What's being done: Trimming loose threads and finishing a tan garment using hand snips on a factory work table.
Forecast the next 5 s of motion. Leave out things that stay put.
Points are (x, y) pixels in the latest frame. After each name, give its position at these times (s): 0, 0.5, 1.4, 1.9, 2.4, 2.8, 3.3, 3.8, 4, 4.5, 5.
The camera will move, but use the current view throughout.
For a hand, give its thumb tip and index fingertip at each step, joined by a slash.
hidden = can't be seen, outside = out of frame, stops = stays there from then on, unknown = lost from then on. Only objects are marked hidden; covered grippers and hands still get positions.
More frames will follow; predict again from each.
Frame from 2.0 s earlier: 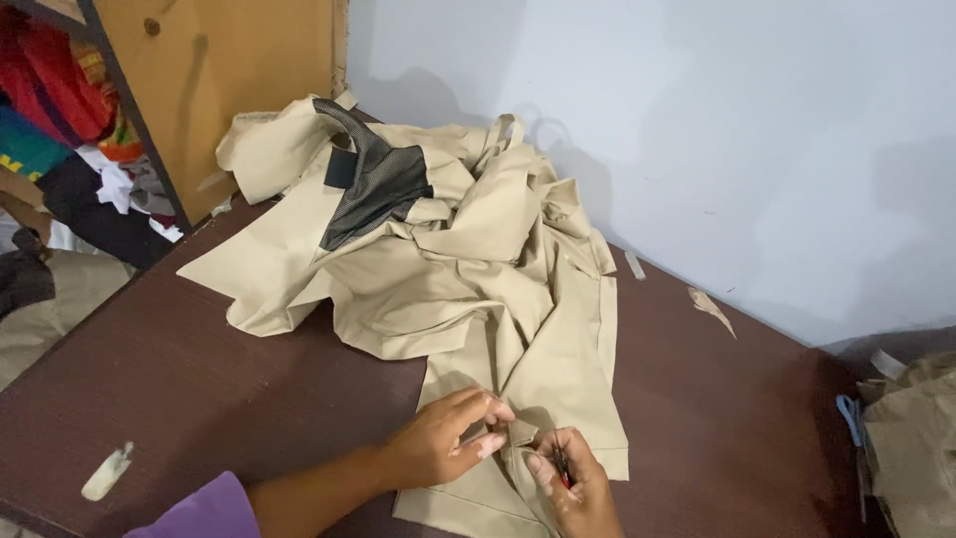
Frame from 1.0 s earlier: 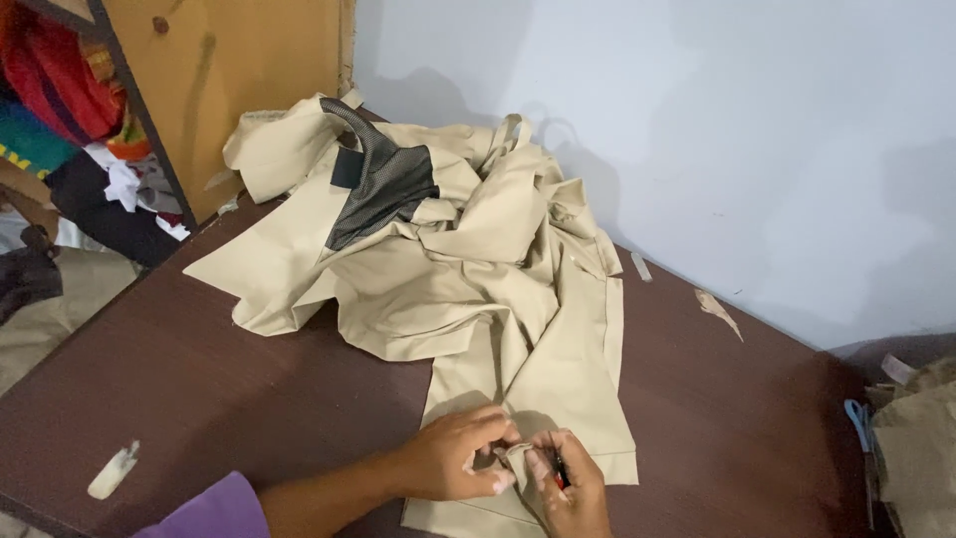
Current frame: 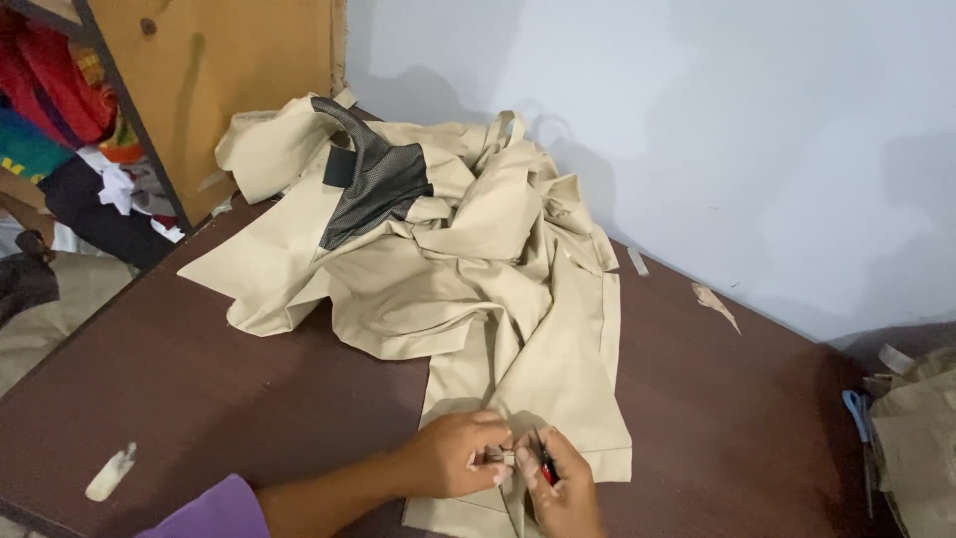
right hand: (523, 449)/(519, 454) (515, 458)/(520, 459) (522, 482)/(520, 475) (529, 479)/(522, 466) (530, 481)/(528, 464) (531, 480)/(531, 472) (534, 475)/(530, 470) (532, 481)/(537, 460) (532, 478)/(534, 468) (524, 481)/(536, 451) (529, 487)/(529, 455)

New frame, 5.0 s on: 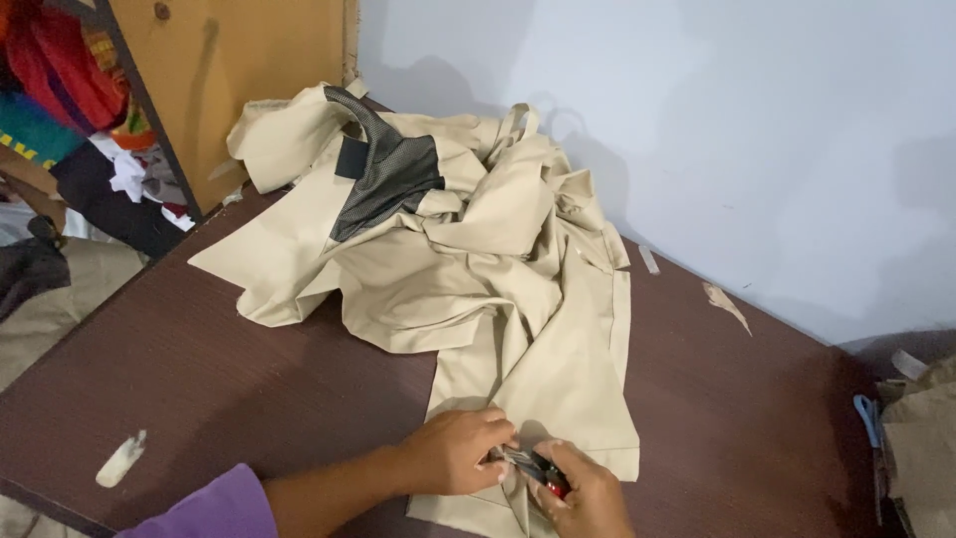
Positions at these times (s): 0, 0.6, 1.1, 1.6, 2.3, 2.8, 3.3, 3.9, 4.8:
right hand: (535, 483)/(535, 452) (538, 458)/(534, 447) (531, 463)/(535, 442) (523, 468)/(536, 444) stops

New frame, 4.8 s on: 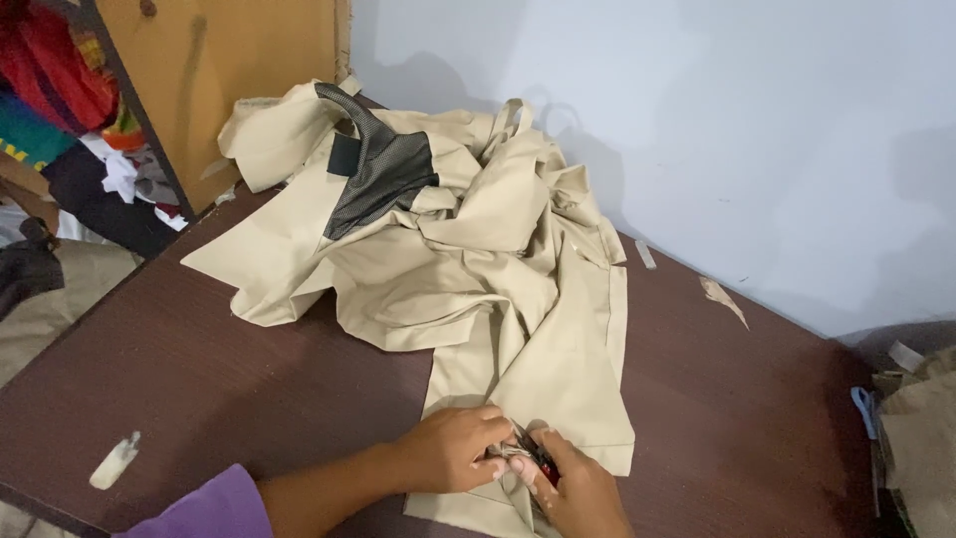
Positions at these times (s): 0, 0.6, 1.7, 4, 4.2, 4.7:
tan shirt with dark mesh lining: (475, 273) (477, 274) (477, 276) (486, 318) (479, 312) (467, 297)
red and black thread snips: (539, 454) (538, 455) (589, 451) (712, 436) (567, 392) (503, 378)
left hand: (501, 466)/(496, 450) (499, 467)/(494, 449) (505, 458)/(523, 418) (485, 297)/(450, 275) (462, 331)/(466, 292) (442, 325)/(427, 344)
right hand: (517, 464)/(529, 435) (516, 463)/(530, 438) (571, 441)/(569, 428) (673, 401)/(630, 365) (548, 377)/(546, 360) (491, 362)/(499, 349)

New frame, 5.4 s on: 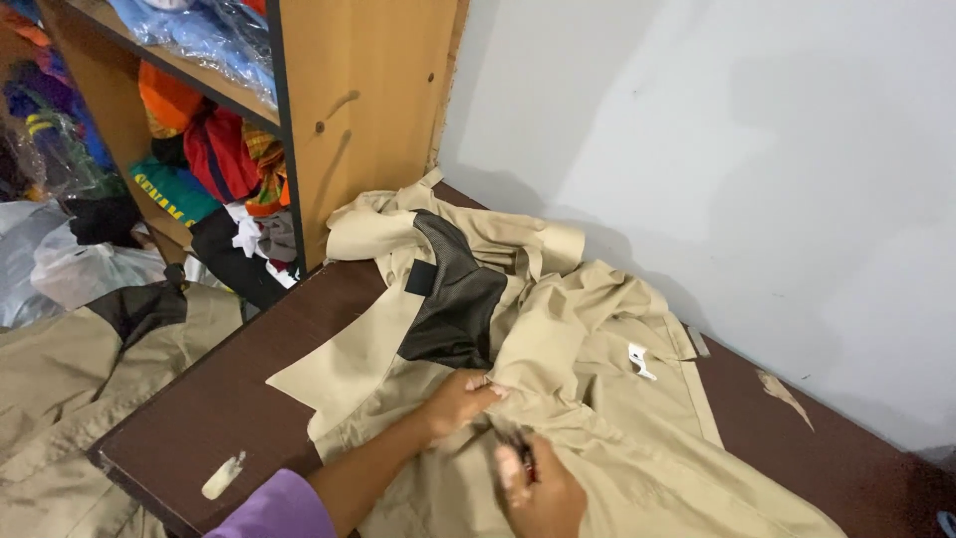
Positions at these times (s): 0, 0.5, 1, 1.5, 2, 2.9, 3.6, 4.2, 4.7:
red and black thread snips: (526, 459) (531, 449) (528, 445) (528, 451) (529, 450) (530, 448) (489, 511) (592, 449) (630, 470)
left hand: (508, 391)/(518, 392) (507, 388)/(515, 393) (507, 391)/(516, 396) (510, 399)/(510, 406) (514, 404)/(514, 406) (513, 400)/(514, 405) (511, 393)/(510, 401) (413, 304)/(462, 315) (348, 290)/(384, 278)
right hand: (502, 450)/(515, 441) (519, 444)/(536, 453) (524, 442)/(533, 462) (519, 445)/(517, 434) (524, 455)/(512, 443) (518, 445)/(531, 456) (459, 496)/(485, 517) (577, 431)/(580, 434) (608, 464)/(604, 458)

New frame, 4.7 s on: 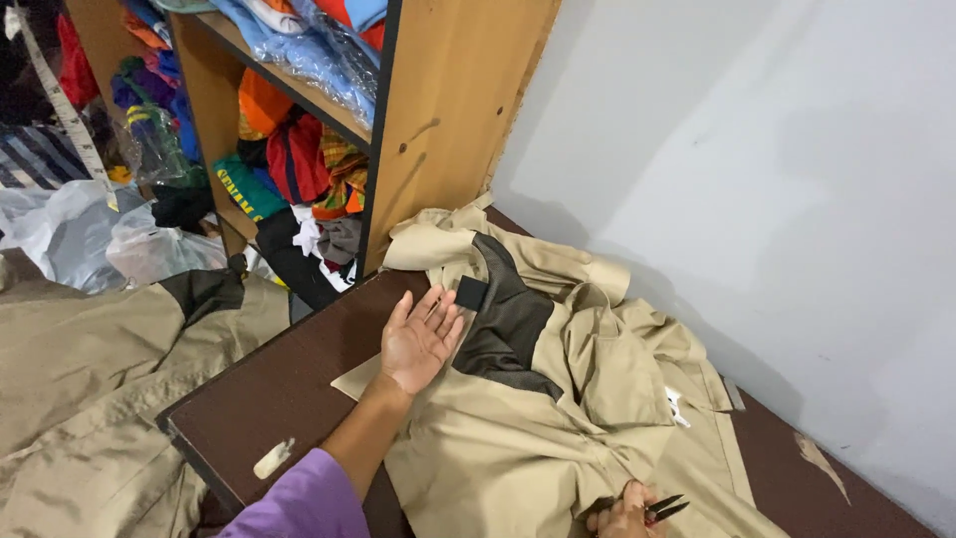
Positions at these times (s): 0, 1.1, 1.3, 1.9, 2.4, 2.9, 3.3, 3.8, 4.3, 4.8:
red and black thread snips: (656, 513) (640, 489) (640, 491) (646, 502) (620, 486) (613, 479) (619, 479) (548, 483) (552, 485) (584, 500)
left hand: (408, 294)/(440, 287) (567, 439)/(574, 444) (552, 414)/(555, 419) (561, 432)/(562, 434) (563, 452)/(558, 447) (562, 467)/(580, 445) (554, 452)/(549, 450) (551, 425)/(555, 434) (549, 433)/(548, 443) (548, 419)/(553, 424)
right hand: (633, 502)/(629, 496) (628, 472)/(629, 453) (628, 472)/(630, 455) (642, 476)/(634, 469) (594, 460)/(594, 478) (595, 470)/(602, 466) (590, 461)/(594, 459) (561, 474)/(521, 469) (571, 471)/(528, 476) (612, 489)/(565, 483)

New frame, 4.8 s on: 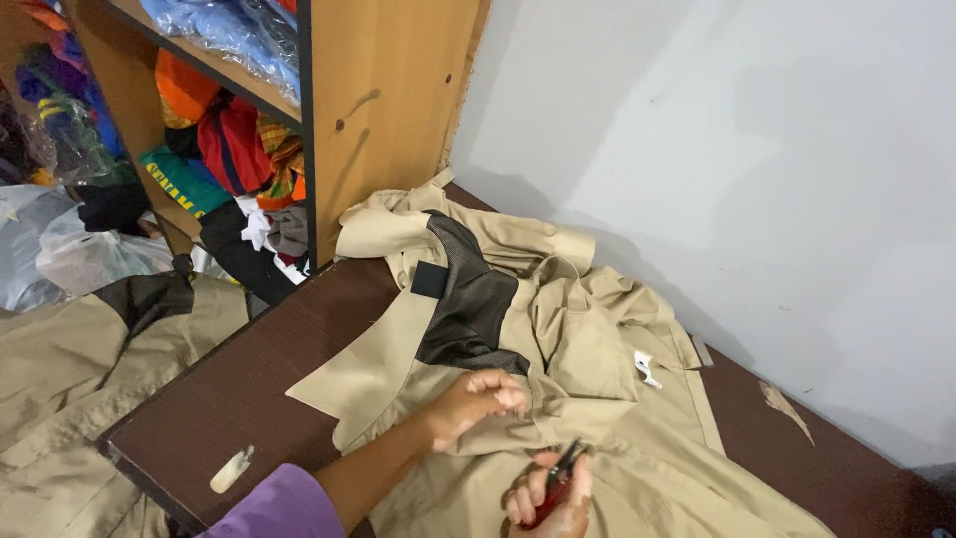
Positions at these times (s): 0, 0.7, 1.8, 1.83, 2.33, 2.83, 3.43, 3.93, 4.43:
red and black thread snips: (559, 474) (590, 469) (618, 471) (619, 470) (621, 460) (621, 452) (614, 461) (614, 456) (611, 448)
left hand: (517, 399)/(522, 403) (531, 440)/(534, 437) (531, 435)/(535, 431) (537, 432)/(541, 425) (511, 381)/(522, 381) (575, 467)/(566, 473) (506, 499)/(499, 522) (530, 418)/(540, 420) (532, 487)/(548, 454)
right hand: (586, 460)/(539, 459) (585, 441)/(563, 452) (621, 451)/(605, 435) (621, 451)/(605, 434) (617, 444)/(601, 426) (612, 437)/(601, 421) (614, 442)/(594, 425) (611, 441)/(586, 425) (598, 434)/(579, 425)

